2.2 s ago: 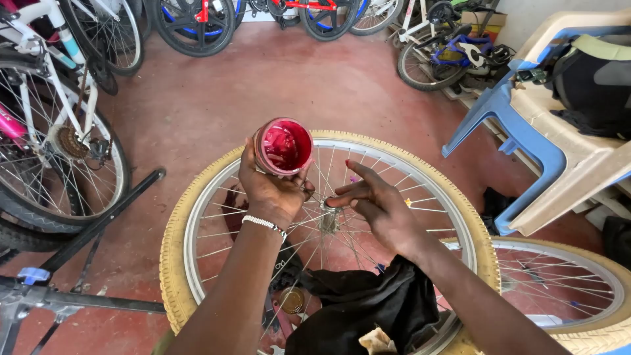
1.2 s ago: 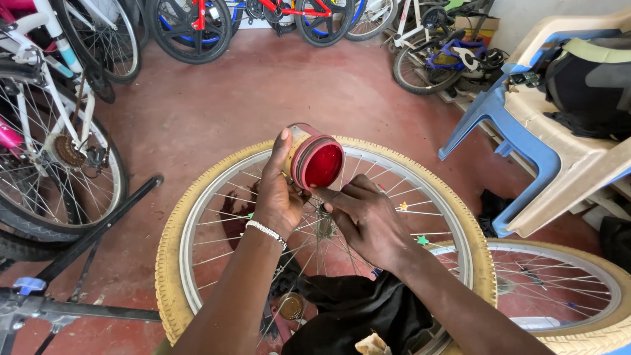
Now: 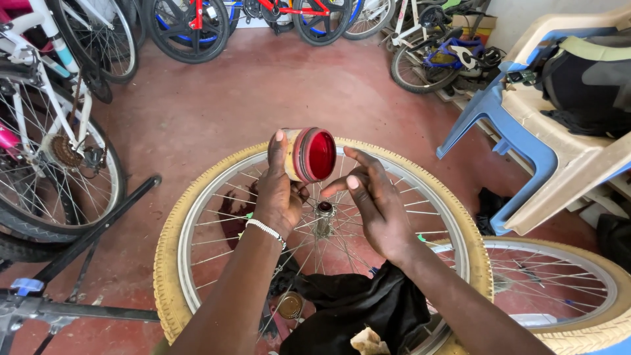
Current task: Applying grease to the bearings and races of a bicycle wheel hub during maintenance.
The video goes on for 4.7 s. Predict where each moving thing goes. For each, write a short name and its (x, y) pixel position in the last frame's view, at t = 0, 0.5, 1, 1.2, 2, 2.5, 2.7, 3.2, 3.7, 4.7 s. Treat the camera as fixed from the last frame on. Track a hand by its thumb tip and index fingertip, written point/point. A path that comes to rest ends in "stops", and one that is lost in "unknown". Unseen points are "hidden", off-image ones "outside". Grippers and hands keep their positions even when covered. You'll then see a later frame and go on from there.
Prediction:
jar of red grease: (309, 155) (309, 155) (308, 153) (304, 149) (301, 153) (300, 153) (299, 154) (306, 148) (305, 144) (282, 229)
bicycle wheel with tan tire and star beads: (324, 246) (324, 246) (324, 246) (324, 246) (324, 246) (324, 246) (324, 246) (324, 246) (323, 232) (337, 228)
black rag: (357, 312) (357, 312) (357, 312) (357, 312) (362, 225) (383, 232) (379, 234) (378, 226) (377, 204) (358, 222)
left hand: (283, 129)/(293, 152) (288, 127)/(295, 154) (286, 124)/(286, 157) (272, 128)/(281, 138) (265, 123)/(294, 140) (261, 126)/(288, 146) (260, 125)/(287, 144) (265, 121)/(289, 139) (264, 121)/(283, 132) (252, 220)/(280, 219)
right hand: (354, 179)/(349, 148) (345, 187)/(360, 137) (360, 177)/(372, 132) (343, 205)/(327, 210) (366, 173)/(373, 193) (355, 209)/(367, 188) (354, 213)/(352, 203) (364, 186)/(374, 178) (344, 248)/(353, 200) (337, 235)/(351, 220)

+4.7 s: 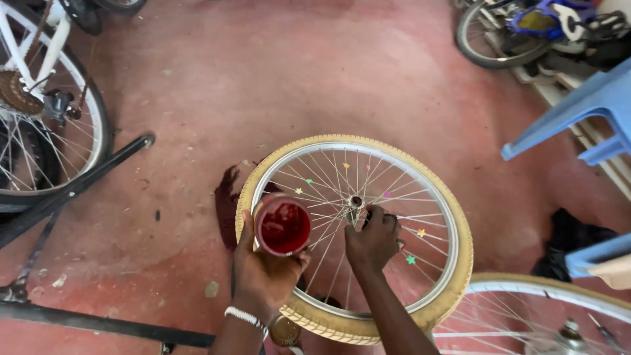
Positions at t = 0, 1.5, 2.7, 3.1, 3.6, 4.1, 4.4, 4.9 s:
jar of red grease: (282, 225) (246, 277) (223, 255) (228, 232) (232, 218) (260, 212) (262, 213) (255, 210)
bicycle wheel with tan tire and star beads: (355, 227) (282, 187) stops
black rag: (380, 217) (312, 286) (281, 299) (290, 276) (306, 269) (303, 267) stops
gold lid with ball bearings: (285, 330) (285, 330) (277, 269) (270, 239) (290, 233) (295, 223) stops
left hand: (242, 213)/(281, 210) (205, 273)/(244, 264) (190, 256)/(225, 244) (190, 231)/(230, 220) (198, 215)/(246, 204) (223, 199)/(269, 199) (225, 201)/(270, 202) (219, 198)/(270, 201)
right hand: (350, 226)/(369, 209) (303, 252)/(307, 265) (292, 272)/(306, 281) (295, 248)/(303, 253) (314, 244)/(322, 248) (309, 233)/(309, 240) stops

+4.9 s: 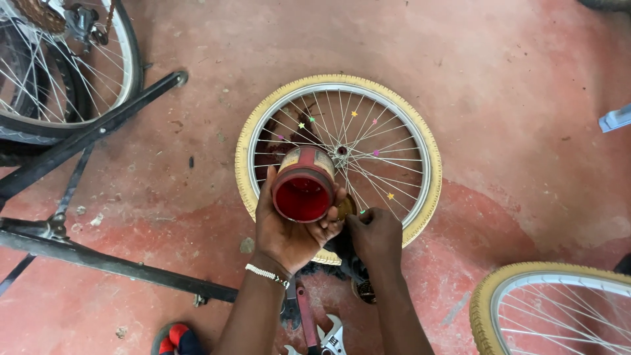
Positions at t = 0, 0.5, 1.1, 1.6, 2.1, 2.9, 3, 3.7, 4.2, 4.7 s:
jar of red grease: (304, 186) (307, 190) (266, 193) (271, 188) (262, 182) (255, 182) (254, 173) (211, 161) (227, 179) (243, 193)
bicycle wheel with tan tire and star beads: (339, 165) (339, 165) (339, 165) (339, 165) (339, 165) (345, 170) (343, 170) (322, 349) outside hidden
black rag: (345, 252) (344, 255) (339, 244) (346, 241) (363, 240) (358, 205) (361, 204) (368, 314) outside outside
gold lid with ball bearings: (345, 207) (346, 208) (331, 204) (323, 198) (313, 190) (308, 193) (310, 186) (293, 211) (314, 264) (341, 300)
left hand: (266, 167)/(322, 178) (270, 174)/(332, 185) (230, 188)/(273, 180) (236, 186)/(275, 174) (227, 183)/(273, 167) (218, 179)/(264, 166) (216, 172)/(268, 160) (134, 170)/(244, 131) (124, 189)/(270, 148) (89, 195)/(277, 151)
right hand: (352, 220)/(356, 229) (348, 220)/(351, 230) (354, 212)/(355, 221) (340, 207)/(350, 216) (357, 202)/(362, 217) (343, 212)/(362, 224) (347, 208)/(364, 226) (349, 339)/outside outside outside

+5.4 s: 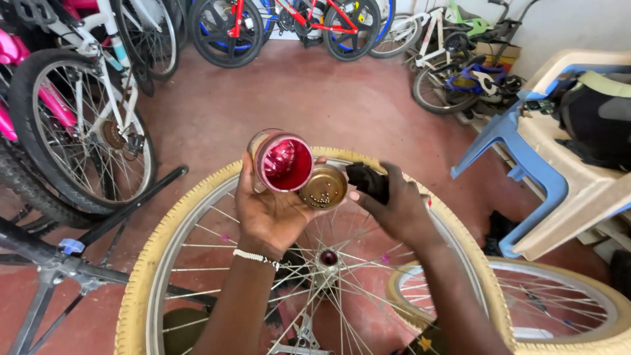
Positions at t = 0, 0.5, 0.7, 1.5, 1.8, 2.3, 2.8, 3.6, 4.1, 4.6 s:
jar of red grease: (282, 160) (293, 153) (302, 153) (314, 151) (313, 149) (310, 151) (306, 151) (333, 128) (326, 132) (310, 140)
black rag: (368, 182) (368, 182) (384, 186) stops
gold lid with ball bearings: (322, 187) (331, 184) (338, 186) hidden hidden (331, 193) (333, 188) (336, 181) (326, 176) (306, 183)
left hand: (238, 151)/(288, 144) (252, 141)/(305, 141) (264, 140)/(315, 141) (289, 140)/(311, 146) (282, 136)/(319, 145) (267, 136)/(325, 142) (264, 139)/(310, 141) (306, 161)/(321, 145) (309, 155)/(326, 149) (265, 137)/(309, 138)
right hand: (354, 196)/(381, 167) (385, 163)/(398, 177) (386, 152)/(388, 142) (324, 167)/(336, 154) (318, 155)/(322, 161) (340, 164)/(319, 143) (295, 189)/(308, 162) (325, 158)/(359, 123) (318, 158)/(354, 128) (317, 186)/(322, 139)

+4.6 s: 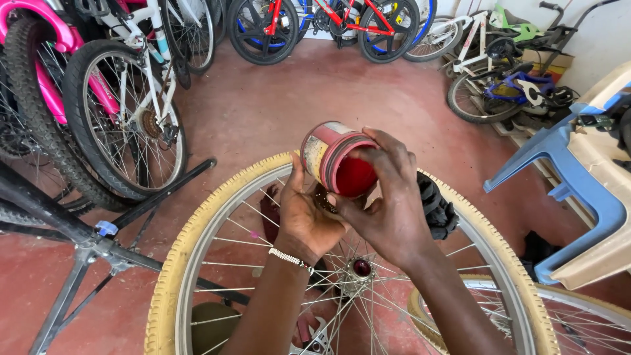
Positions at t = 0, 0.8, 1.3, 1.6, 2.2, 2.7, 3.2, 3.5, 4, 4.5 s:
jar of red grease: (340, 159) (383, 145) (375, 166) (379, 172) (380, 171) (389, 168) stops
left hand: (289, 153)/(334, 155) (295, 153)/(335, 157) (304, 154)/(333, 165) (310, 155)/(338, 167) (313, 157)/(341, 168) (306, 153)/(342, 164) (306, 156)/(343, 171) (303, 152)/(344, 165) stops
right hand: (340, 205)/(350, 157) (375, 186)/(393, 151) (364, 199)/(373, 178) (367, 198)/(381, 176) (370, 203)/(390, 187) (372, 200)/(390, 176) (395, 191)/(378, 183) (379, 194)/(361, 187) (369, 202)/(345, 194) (368, 197)/(339, 190)

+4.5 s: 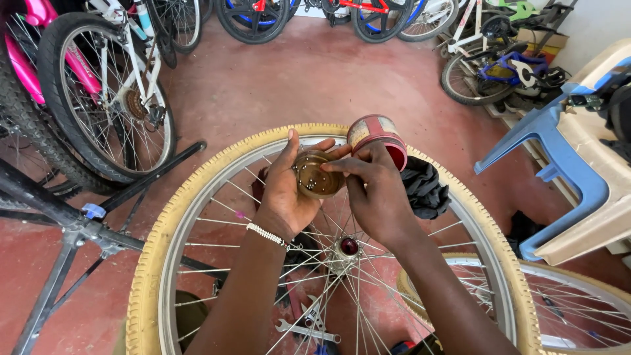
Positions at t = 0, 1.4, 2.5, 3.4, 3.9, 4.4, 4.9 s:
right hand: (353, 171)/(324, 164) (371, 247)/(355, 255) (375, 248)/(349, 247) (382, 249)/(363, 250) (378, 260)/(350, 254) (371, 240)/(348, 228) (344, 190)/(314, 174)

